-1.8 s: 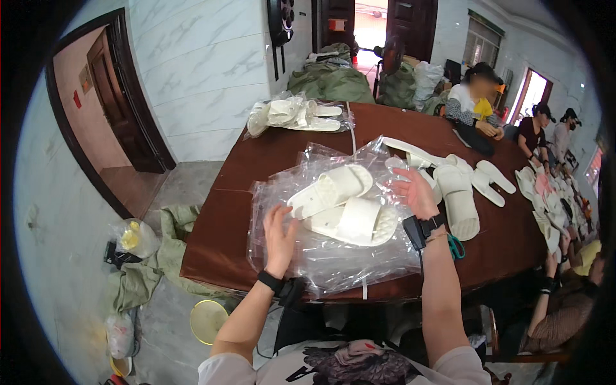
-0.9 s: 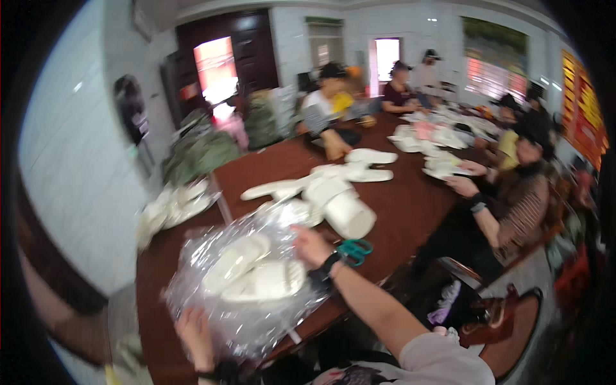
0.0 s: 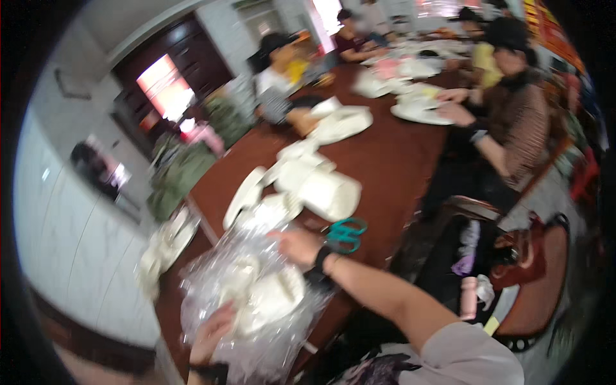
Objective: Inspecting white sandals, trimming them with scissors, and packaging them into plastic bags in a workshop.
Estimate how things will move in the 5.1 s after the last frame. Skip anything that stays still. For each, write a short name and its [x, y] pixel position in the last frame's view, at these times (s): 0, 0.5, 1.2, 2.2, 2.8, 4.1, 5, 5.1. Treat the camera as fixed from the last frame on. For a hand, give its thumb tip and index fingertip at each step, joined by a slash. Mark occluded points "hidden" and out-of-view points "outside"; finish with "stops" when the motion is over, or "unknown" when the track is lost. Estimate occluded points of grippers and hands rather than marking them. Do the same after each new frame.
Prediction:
pair of white quilted-sole sandals: [260, 293] [271, 286] [213, 334] [292, 164] [324, 146] stops
white slide sandal with side cutouts: hidden hidden hidden hidden hidden [182, 216] [205, 284] [205, 284]
white slide sandal with side cutouts: hidden hidden hidden hidden hidden [229, 204] [261, 276] [261, 276]
clear plastic bag: [164, 252] [164, 252] [164, 252] [164, 252] [160, 253] [202, 211] [242, 285] [242, 285]
left hand: [233, 332]/[232, 312] [262, 299]/[256, 283] [199, 343]/[199, 340] [229, 160]/[228, 153] [176, 246]/[174, 247] [128, 213]/[133, 212] [220, 325]/[220, 318] [225, 325]/[218, 319]
right hand: [281, 247]/[270, 236] [290, 243]/[278, 237] [287, 245]/[273, 240] [289, 247]/[278, 242] [292, 245]/[280, 241] [294, 243]/[283, 240] [287, 236]/[287, 239] [288, 236]/[288, 239]

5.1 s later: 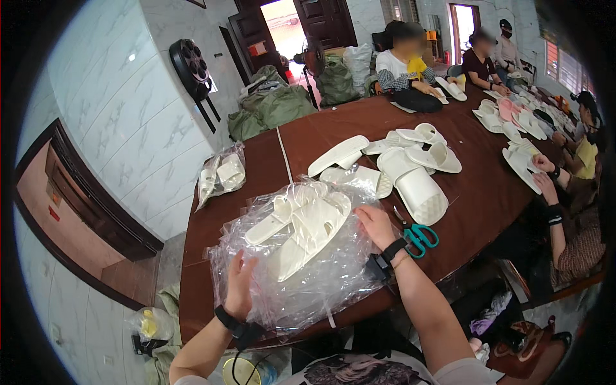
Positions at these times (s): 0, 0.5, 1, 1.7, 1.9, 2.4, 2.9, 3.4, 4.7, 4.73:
white slide sandal with side cutouts: [275, 217] [275, 217] [287, 216] [290, 222] [290, 222] [293, 222] [295, 225] [290, 231] [268, 229] [267, 229]
white slide sandal with side cutouts: [315, 232] [318, 224] [307, 241] [305, 258] [305, 258] [308, 260] [305, 265] [298, 273] [282, 269] [281, 270]
clear plastic bag: [294, 232] [296, 224] [292, 229] [289, 240] [292, 239] [291, 245] [293, 240] [297, 250] [282, 251] [280, 252]
left hand: [257, 260]/[251, 251] [314, 254]/[305, 220] [266, 250]/[273, 236] [247, 284]/[248, 274] [250, 278]/[249, 268] [221, 262]/[227, 247] [229, 254]/[242, 251] [239, 261]/[249, 262] [228, 250]/[225, 249] [229, 251]/[226, 249]
right hand: [360, 210]/[357, 212] [357, 213]/[354, 211] [362, 216]/[357, 212] [345, 223]/[344, 214] [343, 223]/[343, 212] [352, 223]/[347, 212] [342, 216]/[341, 206] [335, 236]/[330, 218] [348, 236]/[336, 227] [348, 237]/[335, 228]

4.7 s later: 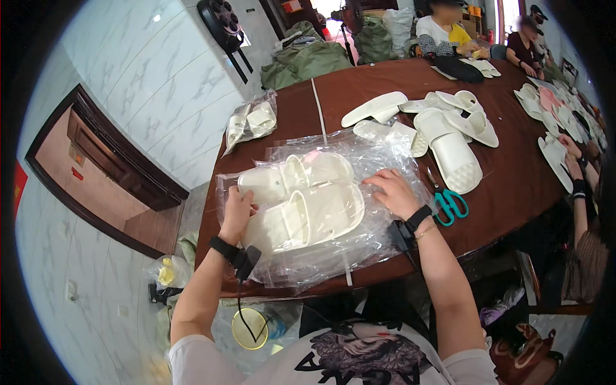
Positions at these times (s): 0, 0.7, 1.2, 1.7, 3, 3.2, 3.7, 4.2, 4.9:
white slide sandal with side cutouts: [296, 173] [317, 177] [308, 185] [298, 180] [254, 178] [200, 183] [329, 79] [428, 87] hidden
white slide sandal with side cutouts: [306, 218] [315, 217] [314, 223] [288, 215] [244, 224] [195, 219] [334, 103] [459, 95] [472, 118]
clear plastic bag: [308, 200] [328, 202] [339, 190] [324, 196] [331, 203] stops
left hand: [255, 195]/[252, 193] [262, 206]/[264, 206] [242, 203]/[241, 200] [242, 202]/[248, 200] [201, 198]/[206, 199] [151, 206]/[156, 209] [266, 80]/[269, 88] [344, 107]/[338, 106] [326, 152]/[332, 151]
right hand: [379, 193]/[367, 182] [377, 192]/[363, 182] [374, 190]/[361, 184] [379, 192]/[366, 185] [381, 186]/[380, 185] [381, 187]/[381, 187] [380, 186]/[379, 186] [370, 187]/[367, 184] [471, 107]/[473, 95]

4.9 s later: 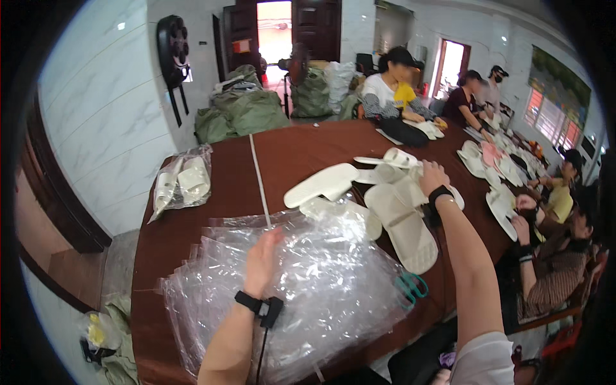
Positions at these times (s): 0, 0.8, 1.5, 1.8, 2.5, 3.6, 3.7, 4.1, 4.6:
white slide sandal with side cutouts: hidden hidden [336, 156] [294, 280] [267, 288] stops
white slide sandal with side cutouts: [424, 188] [427, 185] [418, 116] [339, 284] [346, 289] [326, 291] stops
teal-handled scissors: [410, 285] [410, 285] [410, 285] [410, 285] [410, 285] [418, 290] [423, 292] [340, 345] [325, 341]
left hand: [273, 237]/[277, 232] [298, 250]/[299, 240] [298, 238]/[299, 231] [272, 227]/[280, 218] [247, 223]/[250, 223] [307, 288]/[306, 285] [306, 287]/[305, 284] [307, 284]/[306, 282] [309, 283]/[308, 281]
right hand: [423, 176]/[425, 163] [428, 177]/[429, 172] [435, 111]/[413, 79] [360, 268]/[350, 248] [361, 270]/[344, 258] [426, 291]/[422, 267] [427, 291]/[426, 270] [354, 329]/[342, 318] [338, 317]/[330, 326]

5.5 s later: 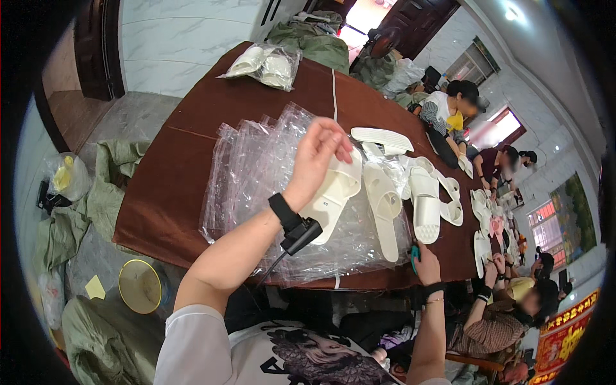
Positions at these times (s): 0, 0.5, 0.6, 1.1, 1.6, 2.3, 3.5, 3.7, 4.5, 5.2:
white slide sandal with side cutouts: [334, 193] [326, 191] [326, 191] [328, 191] [331, 190] [358, 150] [379, 151] [379, 149] [423, 166] hidden
white slide sandal with side cutouts: [383, 208] [380, 207] [380, 208] [391, 223] [360, 246] [375, 213] [390, 203] [392, 200] [429, 175] hidden
left hand: [341, 136]/[342, 134] [315, 158]/[310, 149] [318, 163]/[313, 148] [321, 174]/[317, 156] [321, 173]/[319, 157] [333, 158]/[336, 124] [360, 206]/[369, 200] [372, 221]/[381, 199] [348, 181]/[358, 185] [95, 203]/[103, 190]
right hand: [417, 253]/[423, 241] [402, 207]/[395, 183] [397, 200]/[387, 176] [412, 200]/[406, 189] [407, 238]/[394, 236] [380, 235]/[391, 227] [401, 208]/[406, 202] [404, 204]/[409, 199] [433, 173]/[441, 159] [362, 219]/[359, 197]

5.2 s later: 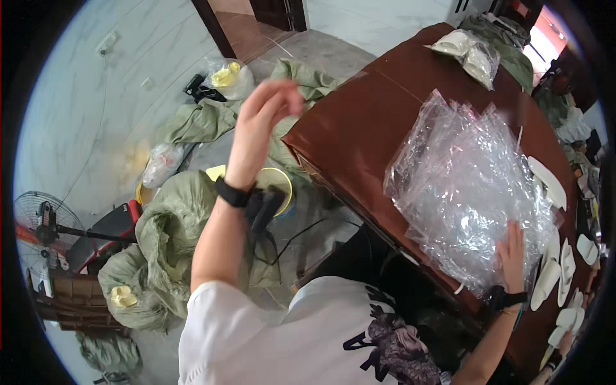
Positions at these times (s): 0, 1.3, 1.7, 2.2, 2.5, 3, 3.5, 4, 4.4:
clear plastic bag: [468, 55] [468, 55] [471, 54] [491, 57] [535, 91] hidden hidden [489, 207] [494, 214]
pair of white slide sandals: [468, 55] [468, 55] [469, 54] [486, 60] [530, 106] [525, 149] stops
left hand: [283, 98]/[297, 90] [438, 55]/[439, 48] [444, 61]/[443, 57] [495, 60]/[493, 53] [551, 69]/[553, 67] unknown
right hand: [500, 246]/[508, 224] [511, 254]/[522, 235] [498, 261]/[511, 241] [494, 251]/[503, 234] [495, 248]/[504, 232] [490, 237]/[498, 225] [491, 233]/[497, 221] [512, 235]/[511, 223] [532, 250]/[536, 239]

